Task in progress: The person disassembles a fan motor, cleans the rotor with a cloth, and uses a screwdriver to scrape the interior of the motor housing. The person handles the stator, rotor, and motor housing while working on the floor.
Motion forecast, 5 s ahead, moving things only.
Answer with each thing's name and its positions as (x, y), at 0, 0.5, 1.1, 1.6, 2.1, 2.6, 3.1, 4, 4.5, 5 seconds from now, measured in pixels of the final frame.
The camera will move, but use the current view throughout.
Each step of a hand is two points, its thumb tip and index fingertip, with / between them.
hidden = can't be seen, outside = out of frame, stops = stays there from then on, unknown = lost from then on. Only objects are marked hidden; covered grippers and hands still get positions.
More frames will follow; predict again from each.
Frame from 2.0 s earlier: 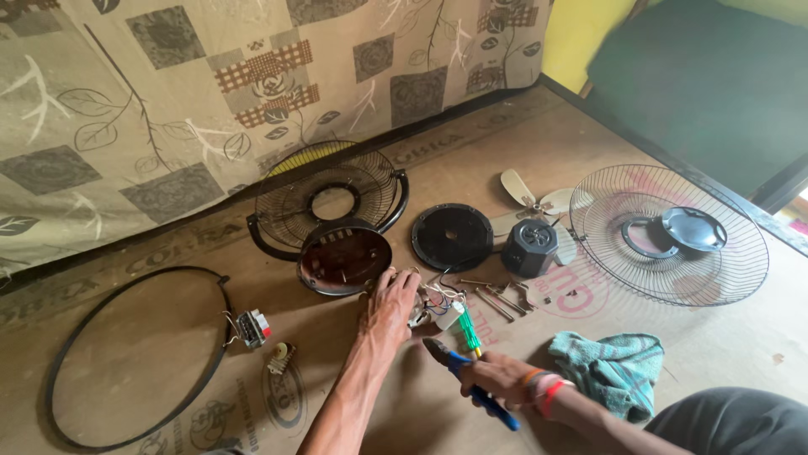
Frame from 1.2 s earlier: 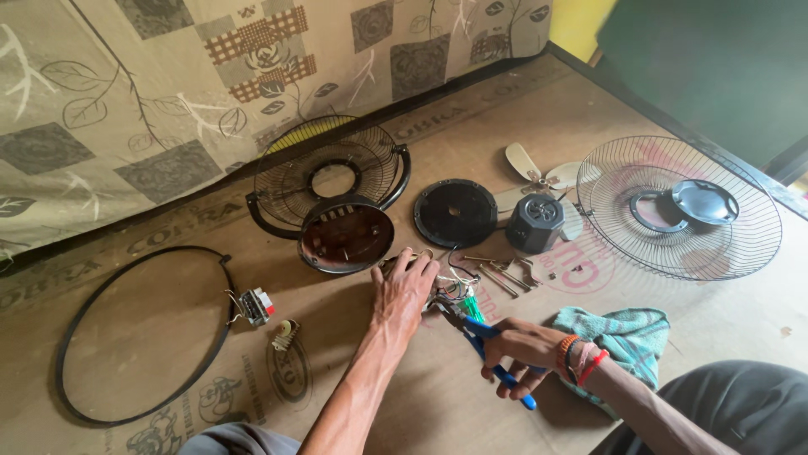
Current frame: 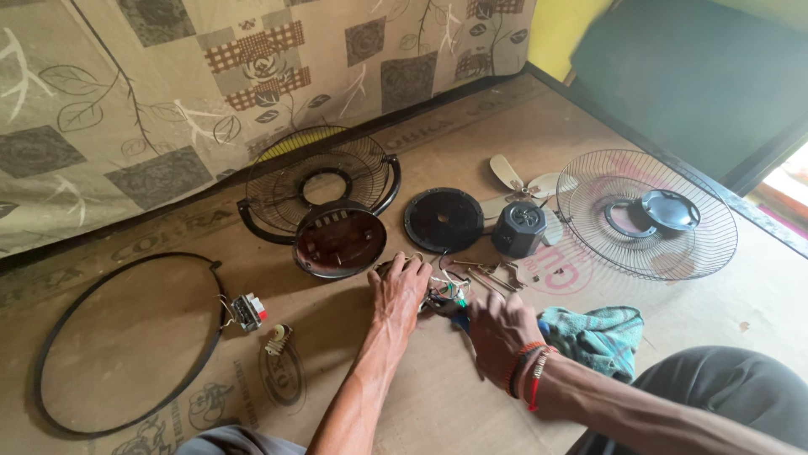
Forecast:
blue-handled pliers: (462, 320) (439, 356) (445, 366) stops
fan motor with wires: (419, 291) (420, 290) (418, 286) (420, 285) (420, 285) (418, 287) (420, 286) (415, 296) (402, 316) (394, 318)
left hand: (412, 298)/(424, 268) (414, 288)/(424, 268) (415, 318)/(425, 265) (423, 315)/(425, 264) (415, 305)/(424, 263) (416, 303)/(423, 264) (423, 311)/(425, 266) (417, 291)/(419, 260) (416, 306)/(394, 269) (410, 311)/(399, 289)
right hand: (483, 361)/(488, 316) (442, 392)/(456, 345) (433, 302)/(434, 309) (434, 295)/(434, 300) (437, 295)/(435, 303) (437, 295)/(433, 307) (436, 296)/(437, 299) (440, 297)/(440, 300) (432, 299)/(438, 301) (427, 306)/(430, 299)

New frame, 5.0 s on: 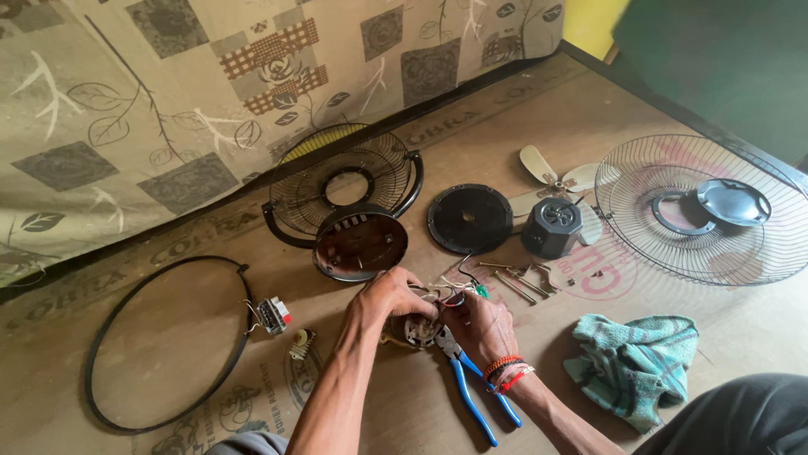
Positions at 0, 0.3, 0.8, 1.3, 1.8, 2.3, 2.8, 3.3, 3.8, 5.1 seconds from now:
left hand: (432, 317)/(421, 292) (430, 320)/(419, 305) (429, 313)/(420, 298) (430, 310)/(421, 294) (428, 310)/(422, 298) (429, 316)/(420, 295) (434, 311)/(416, 293) (433, 301)/(416, 300) stops
right hand: (448, 313)/(451, 305) (445, 316)/(446, 306) (445, 302)/(444, 299) (440, 306)/(439, 297) (443, 304)/(443, 297) (442, 304)/(441, 302) (440, 310)/(441, 301) (439, 303)/(438, 294) stops

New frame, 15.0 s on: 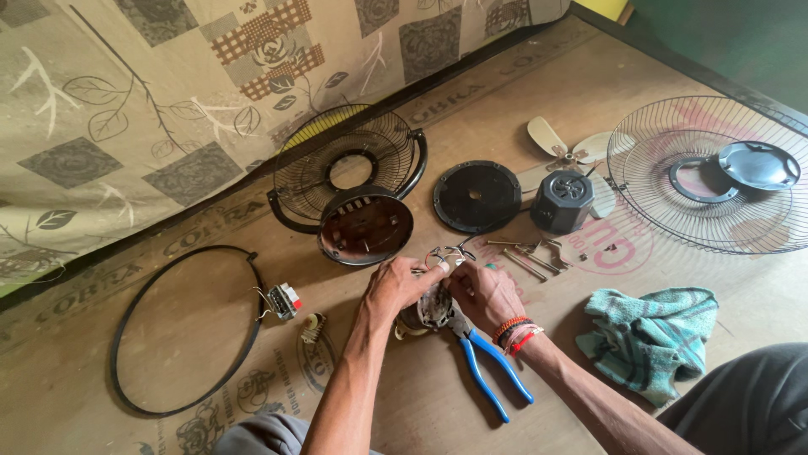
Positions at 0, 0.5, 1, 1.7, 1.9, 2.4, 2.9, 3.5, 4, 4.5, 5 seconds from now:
left hand: (444, 269)/(424, 271) (444, 269)/(426, 278) (444, 269)/(425, 272) (444, 270)/(424, 275) (442, 269)/(425, 278) (444, 269)/(423, 273) (443, 269)/(425, 274) (443, 268)/(425, 276) (445, 268)/(423, 270) (428, 245)/(422, 262) (395, 274)/(403, 280)

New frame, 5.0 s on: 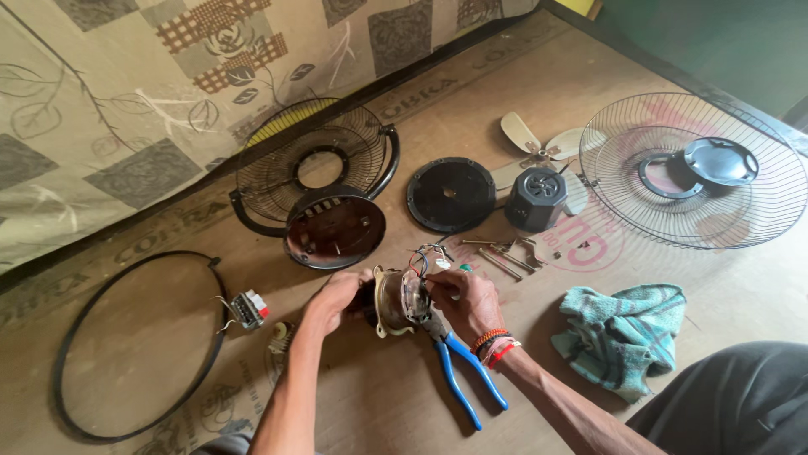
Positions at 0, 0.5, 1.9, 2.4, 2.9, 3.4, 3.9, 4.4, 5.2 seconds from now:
long thin motor bolt: hidden hidden (435, 294) (426, 300) (436, 293) (445, 290) (448, 291) (450, 293) (514, 255)
left hand: (368, 279)/(377, 284) (367, 291)/(381, 280) (372, 323)/(373, 318) (397, 311)/(396, 306) (406, 302)/(406, 298) (416, 297)/(414, 293) (419, 299)/(418, 294) (419, 299)/(419, 296) (432, 324)/(376, 249)
right hand: (433, 287)/(430, 278) (440, 286)/(434, 277) (452, 294)/(446, 283) (454, 294)/(447, 282) (472, 256)/(470, 299) (467, 267)/(480, 283) (467, 275)/(485, 293) (478, 266)/(480, 291) (523, 259)/(539, 274)

